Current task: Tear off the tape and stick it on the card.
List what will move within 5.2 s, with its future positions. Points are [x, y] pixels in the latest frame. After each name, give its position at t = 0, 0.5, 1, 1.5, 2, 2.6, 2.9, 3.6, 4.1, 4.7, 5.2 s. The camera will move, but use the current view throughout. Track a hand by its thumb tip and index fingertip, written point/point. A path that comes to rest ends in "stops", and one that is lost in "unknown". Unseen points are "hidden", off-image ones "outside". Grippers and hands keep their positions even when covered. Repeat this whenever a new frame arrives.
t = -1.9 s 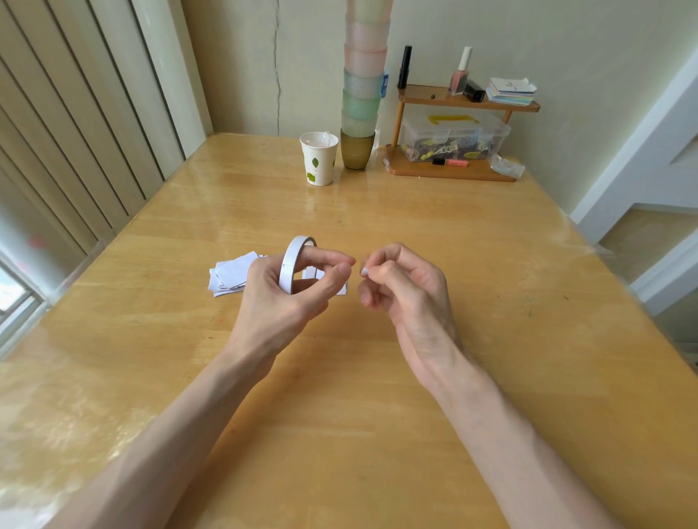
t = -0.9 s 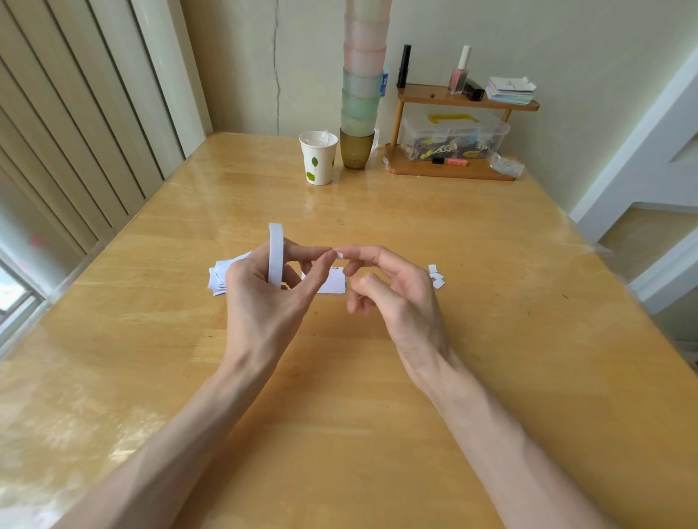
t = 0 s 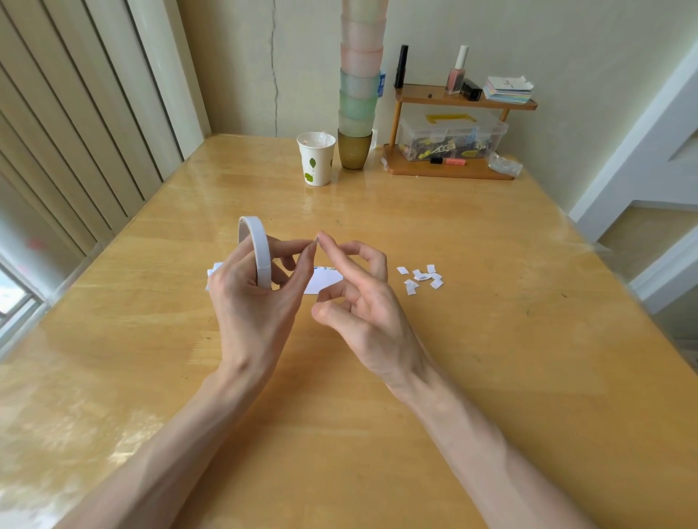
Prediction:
white tape roll: [255, 251] [287, 261] [303, 269] [305, 273] [308, 275] [303, 268] [304, 269] [286, 259] [283, 259] [267, 254] [259, 256]
small white piece of tape: [316, 239] [342, 244] [357, 256] [356, 257] [359, 259] [363, 255] [361, 252] [379, 252] [423, 264] hidden hidden
left hand: [306, 248]/[307, 253] [314, 244]/[332, 258] [331, 250]/[354, 267] [334, 254]/[358, 266] [337, 259]/[360, 267] [330, 249]/[349, 274] [335, 246]/[358, 271] [312, 241]/[341, 250] [307, 241]/[335, 244] [293, 238]/[318, 243] [287, 243]/[306, 243]
right hand: [315, 309]/[315, 232] [363, 258]/[368, 255] [361, 268]/[359, 265] [359, 269]/[359, 264] [366, 271]/[363, 272] [365, 261]/[365, 265] [363, 257]/[365, 258] [382, 255]/[387, 263] [425, 270]/[432, 268] [392, 270]/[396, 271] [328, 295]/[334, 293]

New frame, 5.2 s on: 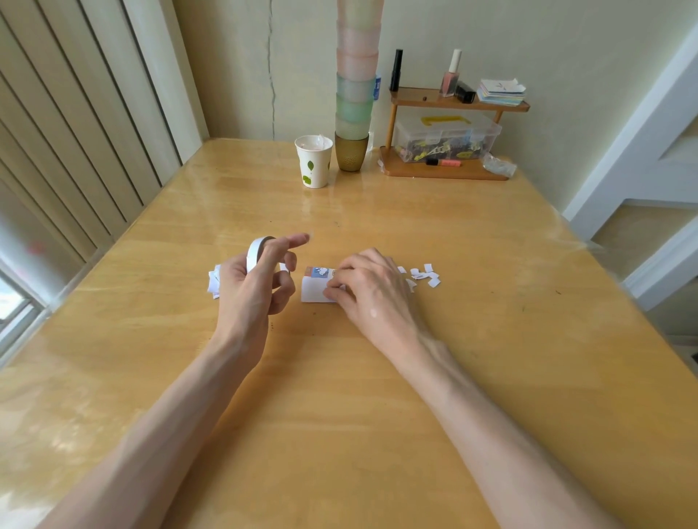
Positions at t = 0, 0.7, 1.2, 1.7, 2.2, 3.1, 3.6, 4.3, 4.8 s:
white tape roll: [261, 257] [263, 258] [269, 258] [305, 284] [306, 287] [256, 251] [273, 261] [284, 266] [295, 276]
cartoon card with white back: [321, 289] [326, 296] [345, 323] stops
left hand: [287, 244]/[306, 244] [289, 243]/[308, 245] [293, 242]/[314, 246] [322, 260]/[346, 271] [325, 264]/[349, 276] [286, 262]/[292, 274] [304, 267]/[316, 259] [313, 284]/[319, 280] [326, 305]/[328, 293]
right hand: [328, 295]/[334, 293] [336, 304]/[334, 286] [373, 312]/[350, 316] [366, 275]/[353, 264] [366, 275]/[358, 272] [372, 271]/[373, 272] [343, 307]/[344, 314] [345, 305]/[343, 319] [349, 309]/[346, 324]

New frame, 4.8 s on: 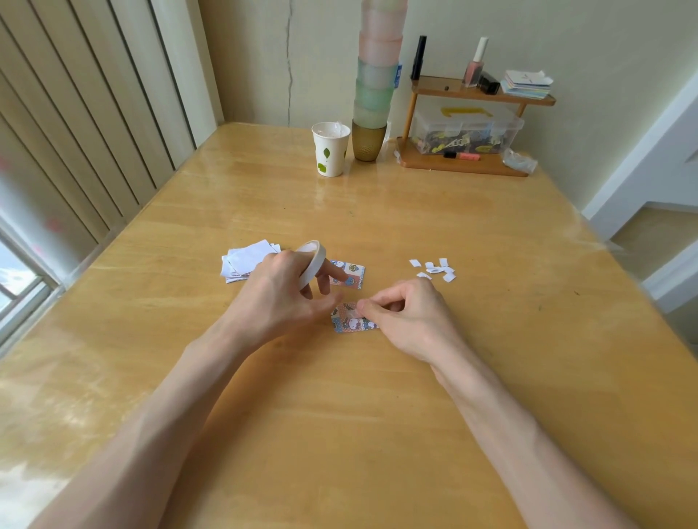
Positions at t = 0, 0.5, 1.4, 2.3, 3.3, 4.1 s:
white tape roll: [310, 264] [320, 275] [316, 273] [306, 274] [315, 281] [314, 282]
left hand: [340, 295]/[343, 282] [359, 309]/[349, 290] [355, 311]/[350, 290] [346, 307]/[340, 297] [339, 322]/[345, 315] [341, 322]/[349, 316]
right hand: [362, 300]/[359, 315] [361, 299]/[358, 315] [364, 301]/[367, 318] [364, 285]/[359, 306] [368, 298]/[369, 318] [351, 307]/[361, 318]

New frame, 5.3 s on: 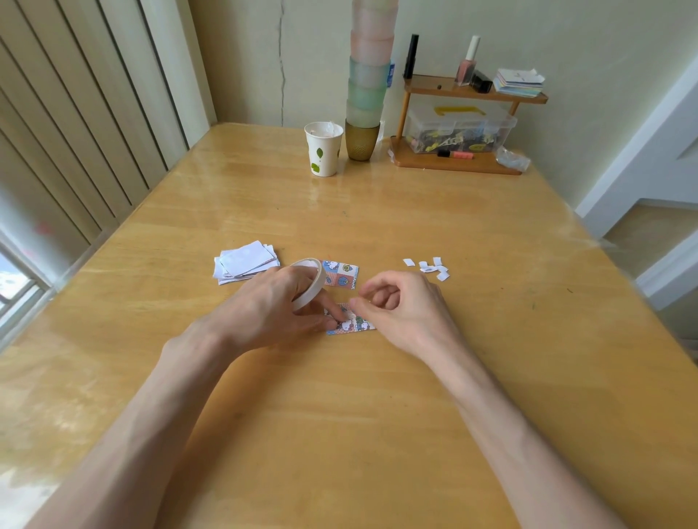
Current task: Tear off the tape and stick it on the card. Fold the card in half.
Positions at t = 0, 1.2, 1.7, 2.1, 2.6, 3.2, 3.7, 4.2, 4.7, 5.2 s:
white tape roll: [306, 284] [301, 280] [301, 278] [299, 277] [300, 279] [299, 277] [299, 278] [292, 271] [286, 248] [280, 240]
cartoon card with white back: [338, 275] [338, 275] [338, 275] [338, 275] [338, 275] [338, 275] [338, 275] [338, 264] [346, 256] [361, 299]
left hand: [337, 322]/[344, 317] [340, 321]/[329, 317] [343, 324]/[329, 310] [342, 324]/[329, 304] [342, 324]/[332, 310] [342, 323]/[330, 300] [342, 323]/[332, 301] [337, 303]/[324, 298] [331, 256]/[336, 256] [311, 249]/[326, 241]
right hand: [349, 300]/[359, 298] [360, 306]/[355, 303] [388, 305]/[337, 309] [396, 298]/[348, 302] [396, 301]/[346, 302] [393, 302]/[341, 305] [371, 283]/[355, 272] [353, 275]/[354, 268] [370, 252]/[371, 239] [368, 284]/[369, 283]

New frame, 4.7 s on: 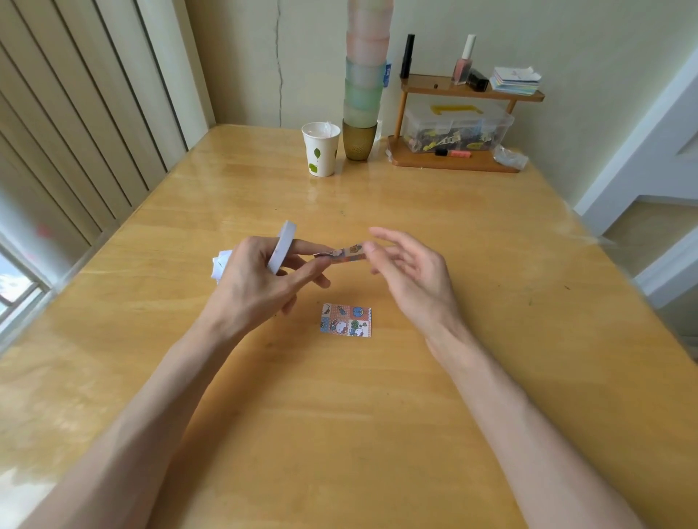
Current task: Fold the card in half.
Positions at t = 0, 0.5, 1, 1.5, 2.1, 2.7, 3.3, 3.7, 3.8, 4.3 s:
white tape roll: [282, 248] [277, 239] [279, 241] [286, 246] [307, 278] [308, 281] [299, 273] [301, 270] [303, 267] [307, 263]
cartoon card with white back: [341, 254] [357, 297] [346, 314] [345, 318] [346, 319] [345, 320] [346, 318] [346, 297] [349, 287] [355, 267]
left hand: [327, 255]/[332, 255] [308, 248]/[323, 240] [308, 250]/[322, 241] [317, 262]/[325, 259] [334, 313]/[333, 311] [337, 319]/[334, 314] [339, 323]/[330, 301] [343, 295]/[331, 303] [347, 282]/[336, 299] [348, 262]/[338, 287]
right hand: [366, 251]/[367, 237] [365, 282]/[365, 282] [354, 296]/[353, 298] [352, 301]/[351, 305] [353, 302]/[351, 305] [354, 304]/[351, 307] [343, 329]/[349, 303] [351, 297]/[353, 278] [350, 286]/[353, 284] [359, 261]/[372, 284]

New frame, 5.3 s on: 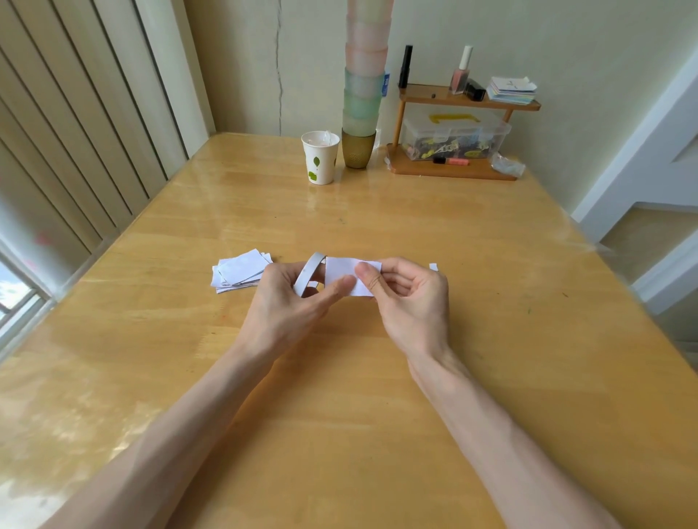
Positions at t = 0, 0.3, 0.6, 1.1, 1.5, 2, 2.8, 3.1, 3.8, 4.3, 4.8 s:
white tape roll: [310, 274] [307, 271] [305, 272] [300, 267] [303, 269] [239, 236] [237, 245] [291, 260] [317, 262] [325, 245] [345, 263]
cartoon card with white back: [353, 277] [350, 274] [348, 276] [341, 275] [343, 275] [321, 259] hidden hidden hidden hidden hidden
left hand: [351, 273]/[345, 291] [346, 270]/[341, 292] [345, 267]/[338, 293] [336, 266]/[330, 289] [339, 266]/[331, 291] [285, 234]/[286, 234] [233, 220]/[224, 265] [276, 229]/[297, 267] [309, 245]/[314, 274] [308, 253]/[328, 247] [288, 242]/[302, 243]
right hand: [361, 265]/[363, 273] [359, 267]/[359, 270] [358, 268]/[357, 270] [356, 268]/[360, 270] [354, 271]/[358, 266] [337, 257]/[342, 258] [267, 241]/[264, 214] [313, 249]/[313, 234] [317, 280]/[321, 274] [322, 275]/[322, 258] [355, 284]/[353, 276]

